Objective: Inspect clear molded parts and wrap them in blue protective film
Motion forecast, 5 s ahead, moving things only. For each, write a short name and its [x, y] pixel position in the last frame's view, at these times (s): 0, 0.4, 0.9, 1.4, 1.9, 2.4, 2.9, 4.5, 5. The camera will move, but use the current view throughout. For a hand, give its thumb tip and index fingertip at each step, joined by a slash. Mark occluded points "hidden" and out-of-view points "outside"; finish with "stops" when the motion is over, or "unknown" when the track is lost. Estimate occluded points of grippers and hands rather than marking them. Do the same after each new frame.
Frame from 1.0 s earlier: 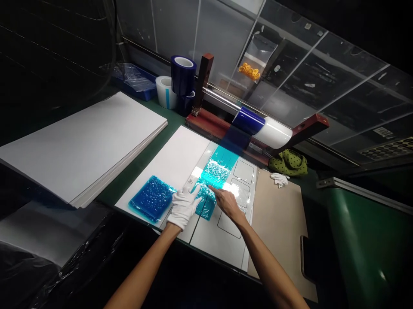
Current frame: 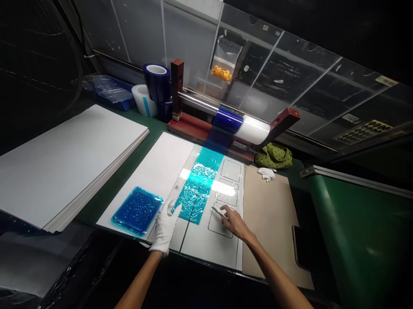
slim utility knife: [219, 214] [208, 223] [214, 235] [213, 238] [242, 227] [245, 216] [255, 221] [263, 227] [263, 227]
square part in blue film: [191, 204] [189, 205] [150, 210] [139, 210] stops
square part in clear film: [227, 191] [227, 191] [227, 191] [227, 191] [227, 191] [227, 198] [226, 204] hidden hidden
clear molded square part: hidden hidden hidden hidden hidden hidden hidden outside [371, 239]
left hand: [182, 206]/[177, 201] [182, 225]/[185, 221] [143, 223]/[143, 222] [131, 222]/[132, 220] [162, 236]/[159, 228] [231, 217]/[234, 196] [222, 205]/[233, 201] unknown
right hand: [225, 217]/[218, 210] [209, 229]/[209, 227] [214, 246]/[214, 243] [212, 249]/[211, 244] [247, 234]/[244, 231] [253, 220]/[249, 219] [260, 223]/[257, 219] outside outside/[407, 236]

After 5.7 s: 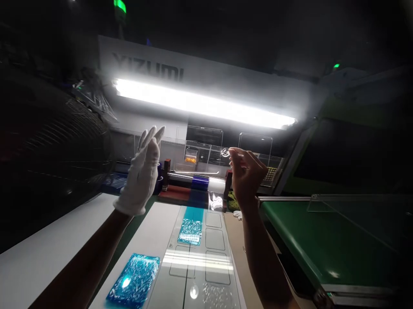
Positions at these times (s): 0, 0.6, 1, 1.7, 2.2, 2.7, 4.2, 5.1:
clear molded square part: [201, 150] [169, 144] [169, 194] [154, 155] [182, 164] [185, 218] [180, 250] [202, 274]
clear molded square part: [255, 150] [257, 149] [220, 117] [210, 216] [230, 197] [223, 231] [216, 239] [245, 274]
small clear plastic sprue: [225, 153] [216, 146] [204, 162] [190, 180] [211, 185] [201, 224] hidden hidden
left hand: [157, 146]/[165, 129] [92, 95]/[138, 81] unknown
right hand: [232, 152]/[229, 152] [228, 148]/[222, 145] [208, 165]/[204, 162] [197, 192]/[191, 187] [219, 201]/[212, 197] [209, 228]/[206, 231] [211, 270]/[200, 215] [254, 298]/[235, 237]

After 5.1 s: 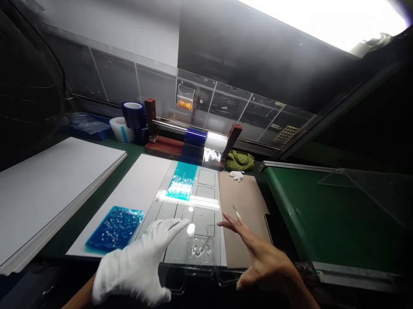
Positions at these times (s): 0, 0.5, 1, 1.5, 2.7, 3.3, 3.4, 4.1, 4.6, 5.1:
slim utility knife: [237, 215] [237, 215] [240, 220] [216, 275] outside [247, 240] stops
clear molded square part: [174, 262] [184, 240] [177, 238] [176, 287] outside [153, 279] [148, 282] [194, 265] [203, 221] [202, 222]
clear molded square part: [231, 256] [228, 194] stops
left hand: [166, 284]/[189, 217] [203, 242]/[187, 219] [209, 255]/[193, 217] outside/[190, 243] outside/[192, 290] [136, 253]/[185, 253] [136, 243]/[190, 258] [171, 231]/[208, 236] [166, 264]/[196, 266] [172, 261]/[201, 260]
right hand: [237, 290]/[227, 214] [229, 199]/[236, 179] [237, 211]/[239, 214] [216, 288]/[212, 298] unknown

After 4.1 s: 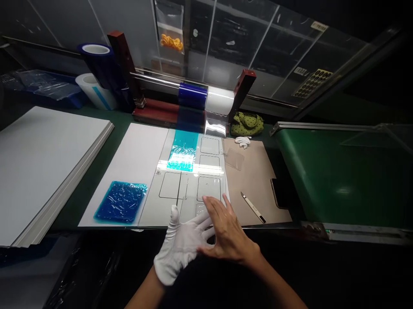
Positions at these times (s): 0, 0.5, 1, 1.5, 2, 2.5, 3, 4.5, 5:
clear molded square part: [201, 230] [208, 189] stops
clear molded square part: [235, 160] [235, 160] [235, 160] [231, 152] [218, 181] [201, 236] [181, 224] [168, 224] [164, 235]
small clear plastic sprue: hidden [221, 152] [221, 152] [224, 153] [232, 177] [221, 236] [188, 232] [281, 290] hidden
left hand: [174, 206]/[215, 208] [174, 231]/[204, 231] [180, 229]/[208, 226] [177, 229]/[206, 220] [226, 249]/[196, 195] [200, 261]/[196, 213] [185, 262]/[186, 215] [160, 233]/[177, 210] unknown
right hand: [200, 246]/[204, 196] [213, 196]/[212, 173] [210, 195]/[212, 173] [226, 151]/[228, 147] [241, 176]/[237, 176] [240, 217]/[223, 213] [193, 230]/[190, 230] [287, 273]/[289, 286] [285, 230]/[285, 234]

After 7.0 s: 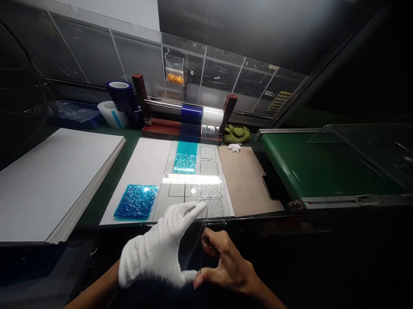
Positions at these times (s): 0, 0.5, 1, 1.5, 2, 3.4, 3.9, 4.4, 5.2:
slim utility knife: [206, 238] [216, 233] [217, 226] [250, 193] [253, 197] stops
blue protective film strip: [185, 163] [185, 163] [185, 163] [185, 163] [185, 163] [185, 163] [185, 164] [184, 167] [177, 218]
clear molded square part: [191, 242] [188, 228] [190, 227] [178, 222] [201, 208] [208, 172] stops
left hand: [199, 279]/[205, 203] [190, 245]/[196, 192] [191, 241]/[197, 192] [193, 212]/[176, 193] [206, 194]/[191, 177] [197, 198]/[169, 189] [183, 147]/[179, 147] [178, 162]/[176, 162] [163, 219]/[148, 226]
right hand: [188, 294]/[205, 254] [202, 251]/[209, 234] [216, 223]/[217, 229] [252, 195]/[253, 186] [202, 215]/[210, 184] [214, 172]/[217, 152] [226, 192]/[233, 175] [214, 179]/[217, 172] [187, 225]/[186, 237]

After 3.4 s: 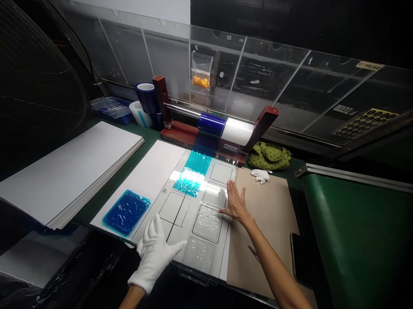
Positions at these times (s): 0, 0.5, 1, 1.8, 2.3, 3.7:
slim utility knife: [254, 254] [254, 254] [254, 254] [254, 254] [254, 254] [208, 237]
blue protective film strip: [189, 183] [188, 182] [188, 183] [150, 255] [158, 247] [158, 237]
left hand: [181, 238]/[155, 213] [188, 164]/[186, 162] [178, 180]/[178, 178] [122, 261]/[110, 259] [133, 259]/[120, 261] [177, 243]/[189, 235]
right hand: [219, 206]/[229, 182] [225, 242]/[240, 222] [207, 225]/[219, 211] [146, 283]/[146, 293] [148, 275]/[149, 282] [200, 233]/[199, 237]

